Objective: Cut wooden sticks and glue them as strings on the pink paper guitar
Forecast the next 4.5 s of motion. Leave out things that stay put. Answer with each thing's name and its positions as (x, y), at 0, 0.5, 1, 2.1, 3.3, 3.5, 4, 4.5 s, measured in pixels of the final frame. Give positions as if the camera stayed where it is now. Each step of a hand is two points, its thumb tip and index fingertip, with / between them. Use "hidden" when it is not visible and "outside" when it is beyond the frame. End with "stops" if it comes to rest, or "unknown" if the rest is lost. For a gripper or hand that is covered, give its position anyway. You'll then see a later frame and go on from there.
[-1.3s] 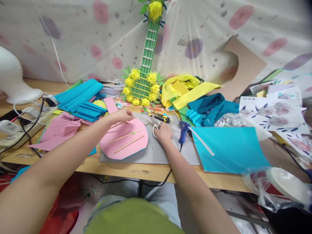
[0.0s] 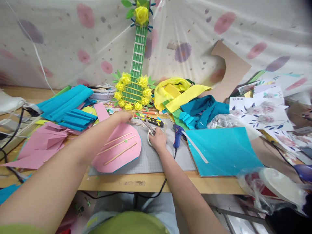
thin wooden stick: hidden hidden hidden (135, 122) (112, 134) (111, 134) (116, 114) (129, 122)
left hand: (128, 122)/(129, 122) (122, 116)/(123, 116) unknown
right hand: (151, 133)/(154, 132) (151, 133)/(154, 132) (155, 132)/(160, 127) (156, 133)/(156, 127) (122, 132)/(121, 132) (120, 131)/(119, 132) (127, 119)/(129, 119) (132, 114)/(133, 109)

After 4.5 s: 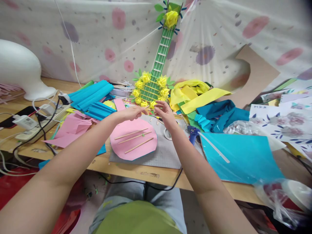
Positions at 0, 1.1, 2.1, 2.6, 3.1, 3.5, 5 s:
pink paper guitar: (133, 136) (133, 136) (133, 136) (133, 136) (134, 135) (134, 135) (136, 124)
thin wooden stick: (150, 116) (135, 128) (134, 125) (134, 126) (135, 118) stops
left hand: (147, 108)/(147, 115) (123, 133)/(123, 131) (122, 130)/(122, 129) (123, 127)/(122, 126) (121, 136)/(119, 137) (119, 135)/(117, 137) (121, 116)/(119, 120)
right hand: (154, 109)/(154, 105) (148, 123)/(147, 124) (145, 121)/(146, 122) (152, 136)/(151, 135) (151, 140)/(151, 139) (151, 140)/(151, 140) unknown

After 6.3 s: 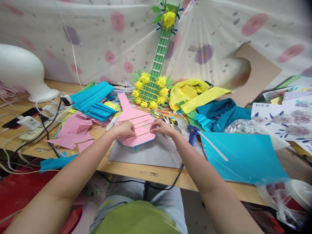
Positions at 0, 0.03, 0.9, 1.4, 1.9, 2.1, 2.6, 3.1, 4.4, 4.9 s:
left hand: (135, 137)/(132, 137) (135, 137)/(132, 137) (133, 137)/(130, 136) (133, 137)/(131, 136) (132, 136)/(131, 136) (131, 135)/(130, 135) (132, 135)/(131, 134) (130, 130)/(129, 128) (126, 127)/(126, 127) (127, 125)/(126, 125)
right hand: (150, 131)/(150, 131) (150, 131)/(150, 130) (152, 131)/(152, 130) (151, 132)/(151, 131) (151, 130)/(151, 130) (150, 129)/(150, 129) (151, 126)/(151, 125) (150, 124)/(150, 124) (146, 120)/(146, 120) (145, 119)/(146, 119)

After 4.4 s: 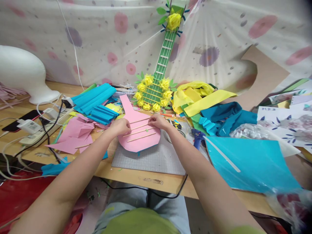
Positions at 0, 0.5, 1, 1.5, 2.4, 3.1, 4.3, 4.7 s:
thin wooden stick: (138, 121) (138, 121) (138, 121) (137, 121) (136, 119) (137, 119) (145, 115) (140, 118)
left hand: (129, 131)/(129, 131) (130, 128)/(129, 128) (131, 128)/(130, 128) (126, 119)/(124, 119) (129, 117)/(127, 119) (129, 122)/(129, 121) (144, 117)/(143, 118) (147, 118)/(146, 121)
right hand: (149, 124)/(149, 124) (149, 122)/(149, 122) (150, 122)/(150, 123) (151, 117)/(150, 117) (149, 117)/(149, 117) (149, 117)/(148, 117) (147, 116)/(147, 116) (149, 117)/(150, 118)

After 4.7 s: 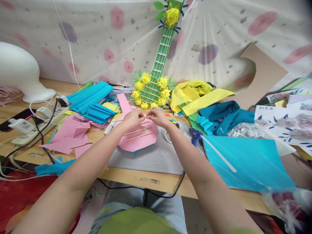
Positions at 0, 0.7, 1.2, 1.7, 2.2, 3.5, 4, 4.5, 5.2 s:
white-handled scissors: (169, 133) (170, 132) (170, 132) (168, 123) (160, 124) (162, 123) (162, 124) stops
thin wooden stick: (136, 117) (128, 114) (136, 117) (141, 113) (147, 113) (154, 113) (156, 114) stops
left hand: (144, 118)/(143, 120) (129, 116)/(128, 118) (133, 119)/(132, 121) (138, 116)/(138, 118) (147, 115)/(147, 117) (154, 113)/(154, 115) (156, 116)/(156, 120) stops
right hand: (147, 117)/(147, 117) (170, 135)/(175, 129) (170, 135)/(173, 132) (163, 126)/(168, 123) (153, 127)/(156, 123) (159, 127)/(159, 126) (158, 124)/(159, 124) stops

